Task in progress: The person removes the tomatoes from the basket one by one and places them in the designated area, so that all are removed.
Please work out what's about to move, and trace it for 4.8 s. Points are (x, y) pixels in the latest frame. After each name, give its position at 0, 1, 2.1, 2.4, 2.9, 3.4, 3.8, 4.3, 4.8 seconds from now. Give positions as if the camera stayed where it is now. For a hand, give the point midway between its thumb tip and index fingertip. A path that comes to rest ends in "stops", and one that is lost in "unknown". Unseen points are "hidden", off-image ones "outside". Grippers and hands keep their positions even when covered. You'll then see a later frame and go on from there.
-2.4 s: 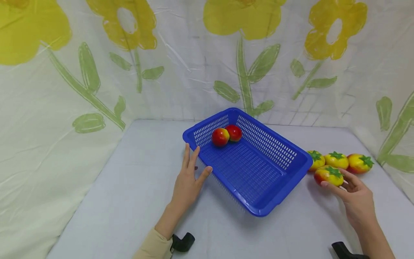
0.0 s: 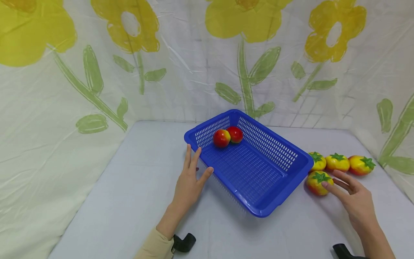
right hand: (325, 176) (333, 169) (287, 124) (266, 115) (242, 116) (227, 126) (222, 131) (219, 137) (214, 141)

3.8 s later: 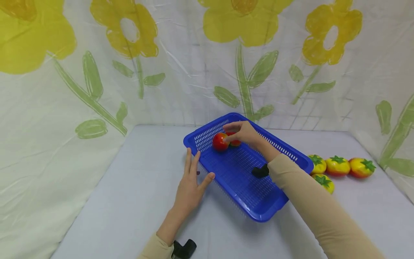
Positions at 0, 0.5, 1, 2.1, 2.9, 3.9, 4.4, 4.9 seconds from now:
yellow-red toy tomato: (221, 142) (218, 143) (214, 145) (214, 149) (215, 145) (217, 142) (225, 132) (232, 133)
right hand: (222, 134) (218, 141) (213, 144) (210, 148) (211, 145) (211, 141) (219, 131) (226, 132)

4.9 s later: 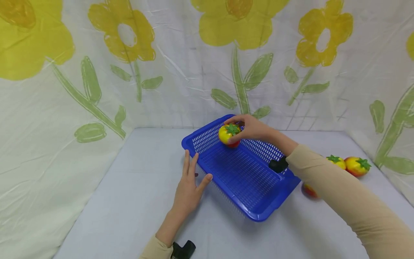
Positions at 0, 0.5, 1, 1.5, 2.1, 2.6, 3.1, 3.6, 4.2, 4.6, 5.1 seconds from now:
yellow-red toy tomato: (229, 134) (233, 139) (240, 150) (246, 154) (257, 159) (268, 159) (278, 160) (289, 164) (313, 171) (327, 173) (347, 172)
right hand: (223, 133) (228, 139) (235, 150) (240, 154) (251, 158) (262, 157) (273, 158) (286, 160) (309, 169) (324, 171) (345, 170)

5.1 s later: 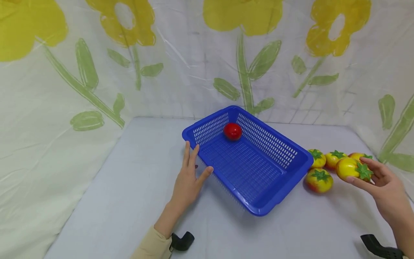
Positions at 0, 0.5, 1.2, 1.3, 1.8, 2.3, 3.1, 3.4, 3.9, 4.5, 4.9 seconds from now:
yellow-red toy tomato: (353, 170) (355, 173) (351, 182) stops
right hand: (350, 167) (353, 172) (347, 179) (347, 179) (344, 180) (351, 175) (358, 172) (358, 171) (338, 155) (260, 123) (236, 118)

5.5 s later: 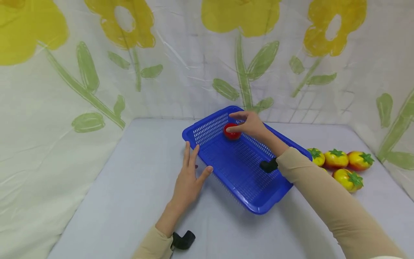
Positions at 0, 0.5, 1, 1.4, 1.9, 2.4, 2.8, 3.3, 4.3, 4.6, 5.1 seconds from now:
right hand: (226, 122) (226, 125) (227, 129) (228, 130) (227, 132) (226, 132) (226, 132) (226, 132) (224, 130) stops

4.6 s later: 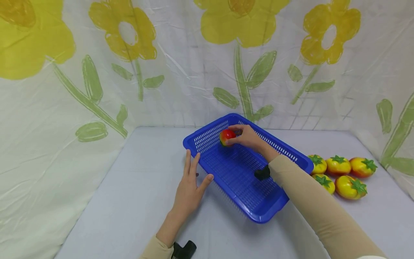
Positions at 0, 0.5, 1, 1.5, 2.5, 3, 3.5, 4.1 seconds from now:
yellow-red toy tomato: (228, 137) (227, 136) (227, 133) (229, 130) (247, 141) (257, 148) (273, 154) (300, 161)
right hand: (224, 135) (224, 133) (224, 131) (225, 129) (243, 140) (254, 145) (270, 151) (299, 158)

